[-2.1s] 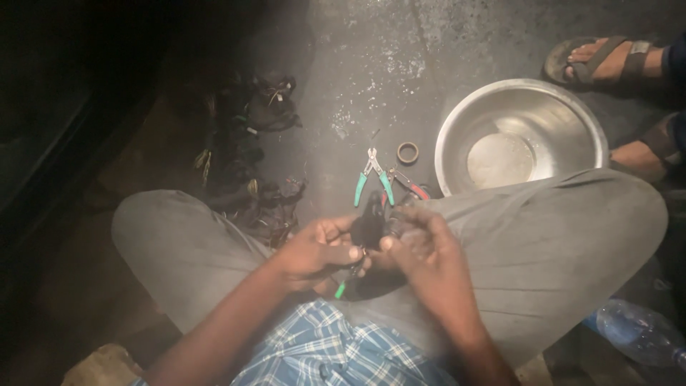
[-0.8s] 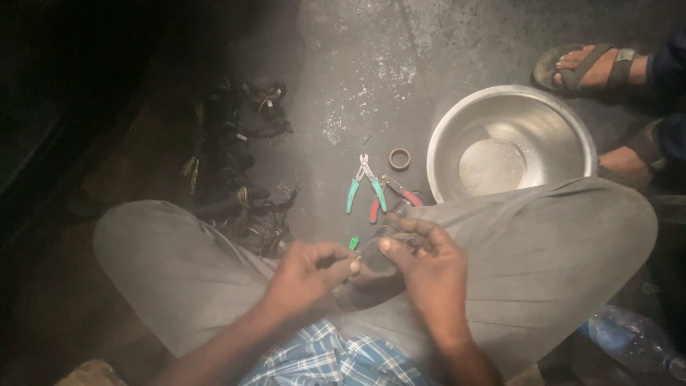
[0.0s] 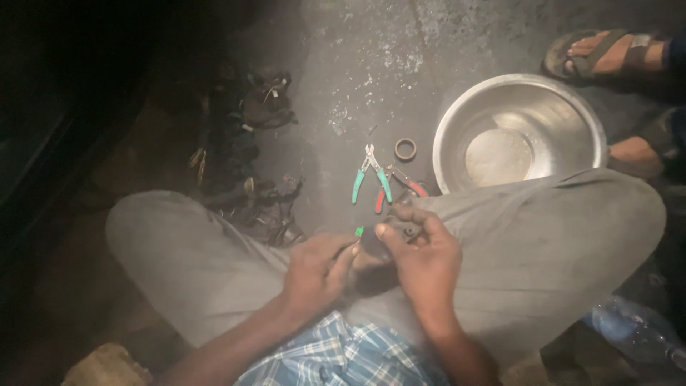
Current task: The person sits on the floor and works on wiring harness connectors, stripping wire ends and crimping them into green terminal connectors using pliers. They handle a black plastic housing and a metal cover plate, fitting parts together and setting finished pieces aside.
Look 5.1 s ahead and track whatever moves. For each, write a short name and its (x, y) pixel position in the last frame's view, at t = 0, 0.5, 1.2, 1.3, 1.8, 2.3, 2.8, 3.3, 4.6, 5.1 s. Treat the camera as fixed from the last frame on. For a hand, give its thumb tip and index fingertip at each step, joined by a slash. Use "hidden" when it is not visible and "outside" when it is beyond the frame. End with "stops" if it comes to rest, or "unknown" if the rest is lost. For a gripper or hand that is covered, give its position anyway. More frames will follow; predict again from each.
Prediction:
gray teardrop-shaped housing with cable: (376, 242) (386, 215) (351, 148) (346, 132) (351, 142) (346, 106) stops
roll of black electrical tape: (405, 149) (405, 149) (385, 140) (382, 138) (370, 133) (352, 135) (351, 139) (350, 152) (382, 174) (375, 167)
strip of black tape: hidden hidden hidden hidden hidden hidden hidden hidden (333, 158) (348, 156)
left hand: (354, 253)/(355, 244) (348, 233)/(348, 225) (334, 167)/(338, 172) (333, 155)/(336, 160) (339, 160)/(324, 152) (335, 126)/(335, 126) (335, 132)/(338, 133) (333, 148)/(337, 146) (293, 140)/(311, 138) (358, 173)/(357, 168)
right hand: (382, 230)/(396, 212) (373, 207)/(389, 185) (387, 124)/(398, 124) (402, 147)/(406, 146) (360, 140)/(375, 147) (343, 141)/(348, 126) (345, 147)/(349, 136) (343, 162)/(347, 145) (368, 169)/(372, 154) (361, 169)/(367, 152)

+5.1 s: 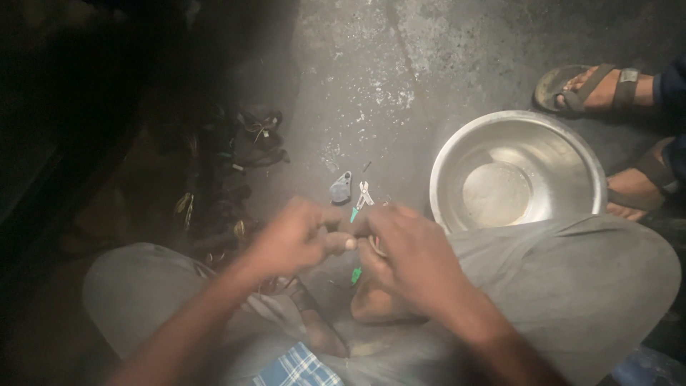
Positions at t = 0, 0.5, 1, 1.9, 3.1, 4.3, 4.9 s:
gray teardrop-shaped housing with cable: (341, 190) (341, 190) (341, 190) (341, 190) (346, 189) (373, 154) (416, 243)
roll of black electrical tape: (376, 246) hidden hidden (413, 181) stops
strip of black tape: (345, 227) (323, 221) (310, 218) (316, 211) (370, 210) (375, 213) hidden
left hand: (356, 244)/(354, 235) (290, 317)/(283, 313) (303, 201)/(316, 211) (300, 197)/(317, 208) (336, 210)/(328, 207) (335, 182)/(345, 186) (366, 248)/(365, 239)
right hand: (360, 247)/(367, 227) (390, 199)/(386, 187) (375, 180)/(385, 157) (313, 219)/(319, 189) (369, 215)/(372, 203) (366, 221)/(369, 212) (368, 246)/(395, 206)

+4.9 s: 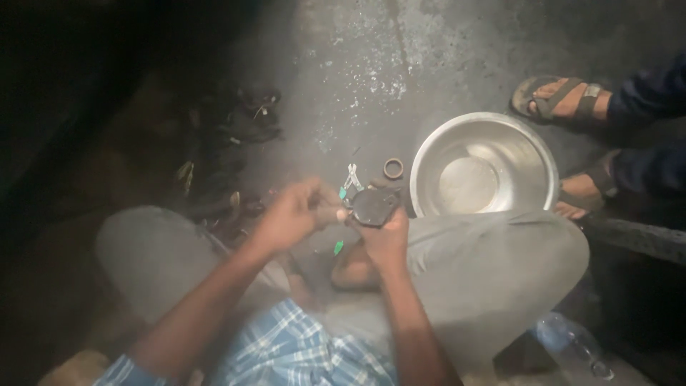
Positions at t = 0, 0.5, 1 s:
gray teardrop-shaped housing with cable: (374, 206) (357, 211) (361, 207)

